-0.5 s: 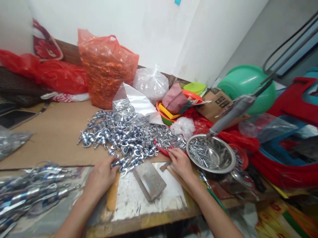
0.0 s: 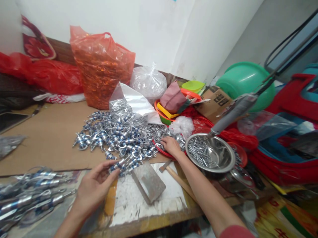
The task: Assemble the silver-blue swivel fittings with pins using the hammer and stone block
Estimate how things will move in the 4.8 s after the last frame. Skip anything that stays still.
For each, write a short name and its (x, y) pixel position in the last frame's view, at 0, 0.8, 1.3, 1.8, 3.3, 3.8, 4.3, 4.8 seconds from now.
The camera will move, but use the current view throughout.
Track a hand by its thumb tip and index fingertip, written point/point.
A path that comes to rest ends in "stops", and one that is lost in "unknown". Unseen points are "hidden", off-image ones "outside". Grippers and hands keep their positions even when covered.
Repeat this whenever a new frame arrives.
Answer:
wooden-handled hammer: (181, 182) (181, 182) (181, 182) (181, 182) (181, 182) (181, 182) (181, 182) (190, 193)
silver-blue swivel fitting: (117, 166) (141, 183) (146, 189) (146, 194) (142, 193) (140, 188) (141, 189) (144, 195)
left hand: (119, 169)/(117, 163) (142, 186)/(144, 179) (142, 185)/(144, 186) (144, 190)/(146, 198) (142, 195)/(137, 164) (143, 193)/(138, 165) (142, 193)/(143, 171) (144, 195)/(146, 188)
right hand: (161, 142)/(159, 141) (148, 181)/(144, 177) (156, 193)/(147, 189) (158, 195)/(146, 196) (154, 174)/(151, 176) (144, 198)/(143, 199) (142, 200)/(146, 207) (179, 185)/(177, 172)

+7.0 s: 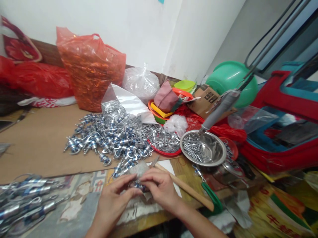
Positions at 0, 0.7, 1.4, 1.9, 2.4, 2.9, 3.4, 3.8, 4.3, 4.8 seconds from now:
wooden-handled hammer: (179, 182) (179, 182) (179, 182) (179, 182) (179, 182) (179, 182) (179, 182) (181, 188) (181, 195) (178, 184)
silver-blue swivel fitting: (139, 187) (143, 188) (140, 191) (140, 194) (141, 193) (138, 190) (138, 192) (140, 193) (141, 192) (142, 195)
left hand: (140, 187)/(136, 176) (140, 190)/(140, 193) (140, 190)/(133, 171) (139, 186)/(129, 166) (139, 185)/(131, 166) (139, 186)/(132, 168) (139, 187)/(134, 168) (138, 188)/(134, 169) (139, 189)/(132, 168) (140, 189)/(140, 184)
right hand: (143, 181)/(138, 184) (151, 199)/(143, 197) (146, 184)/(144, 183) (165, 143)/(164, 142) (151, 174)/(149, 174) (143, 185)/(137, 180) (144, 182)/(140, 176) (174, 182)/(173, 179) (180, 201)/(168, 186) (174, 184)/(170, 171)

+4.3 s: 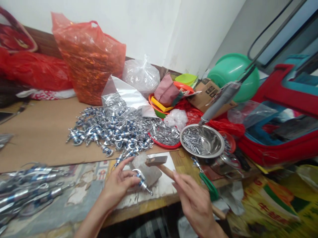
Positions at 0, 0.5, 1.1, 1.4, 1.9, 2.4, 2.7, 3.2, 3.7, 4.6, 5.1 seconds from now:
wooden-handled hammer: (181, 181) (178, 173) stops
silver-blue swivel fitting: (142, 181) (144, 184) (147, 180) (148, 177) (143, 179) (148, 180) (146, 183) (140, 178) (143, 185) stops
left hand: (140, 178)/(133, 160) (141, 178)/(142, 174) (143, 179)/(147, 178) (143, 179)/(146, 176) (144, 182)/(145, 175) (145, 180)/(146, 184) (143, 180)/(146, 183) (144, 182)/(136, 163) stops
right hand: (179, 188)/(168, 174) (174, 174)/(170, 162) (163, 136)/(163, 134) (159, 146)/(156, 146) (147, 178)/(144, 180) (156, 190)/(147, 191) (152, 189)/(145, 188) (145, 182)/(145, 181) (164, 139)/(166, 136) (139, 176)/(135, 175) (171, 171)/(169, 167)

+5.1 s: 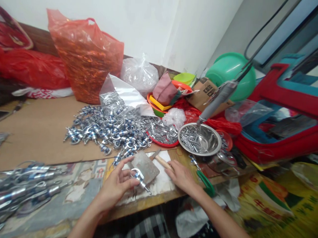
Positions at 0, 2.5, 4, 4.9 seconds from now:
silver-blue swivel fitting: hidden (101, 153) (134, 172) (143, 176)
left hand: (141, 178)/(135, 158) (102, 155)/(101, 153) (137, 175)/(139, 166) (139, 179)/(142, 180)
right hand: (169, 168)/(168, 164) (157, 139)/(156, 133) (146, 173)/(138, 178) (152, 183)/(143, 184)

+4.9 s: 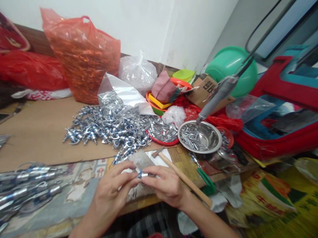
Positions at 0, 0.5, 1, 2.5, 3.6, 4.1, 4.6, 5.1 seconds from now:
wooden-handled hammer: (181, 175) (181, 175) (181, 175) (181, 175) (176, 171) stops
left hand: (137, 179)/(140, 179) (138, 178)/(131, 160) (137, 172)/(132, 157) (136, 172)/(126, 154) (135, 172)/(136, 170) (138, 174)/(140, 172) (140, 175)/(138, 163) (140, 175)/(143, 173)
right hand: (150, 182)/(140, 183) (140, 179)/(139, 178) (161, 136)/(158, 136) (160, 169)/(154, 158) (167, 168)/(164, 159) (163, 137)/(159, 138) (144, 162)/(142, 161) (144, 178)/(144, 167)

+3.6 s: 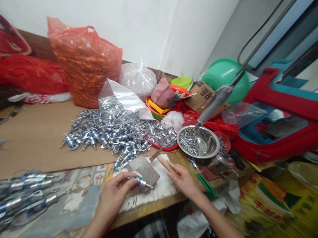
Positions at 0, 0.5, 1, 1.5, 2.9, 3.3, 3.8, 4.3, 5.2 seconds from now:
wooden-handled hammer: (178, 177) (178, 178) (178, 178) (178, 178) (178, 178) (178, 178) (178, 178) (178, 178) (178, 188)
silver-blue swivel fitting: (141, 181) (143, 181) (144, 179) (148, 180) (138, 182) stops
left hand: (136, 179)/(137, 177) (139, 181)/(141, 179) (141, 182)/(139, 169) (142, 182)/(145, 180) (140, 183)/(129, 164) (139, 174)/(129, 159) (137, 176)/(125, 159) stops
right hand: (168, 175)/(165, 164) (163, 142)/(159, 143) (145, 169)/(144, 167) (146, 185)/(147, 173) (144, 183)/(142, 181) (159, 143)/(155, 141) (143, 172)/(142, 174) (141, 170)/(138, 167) (177, 198)/(164, 180)

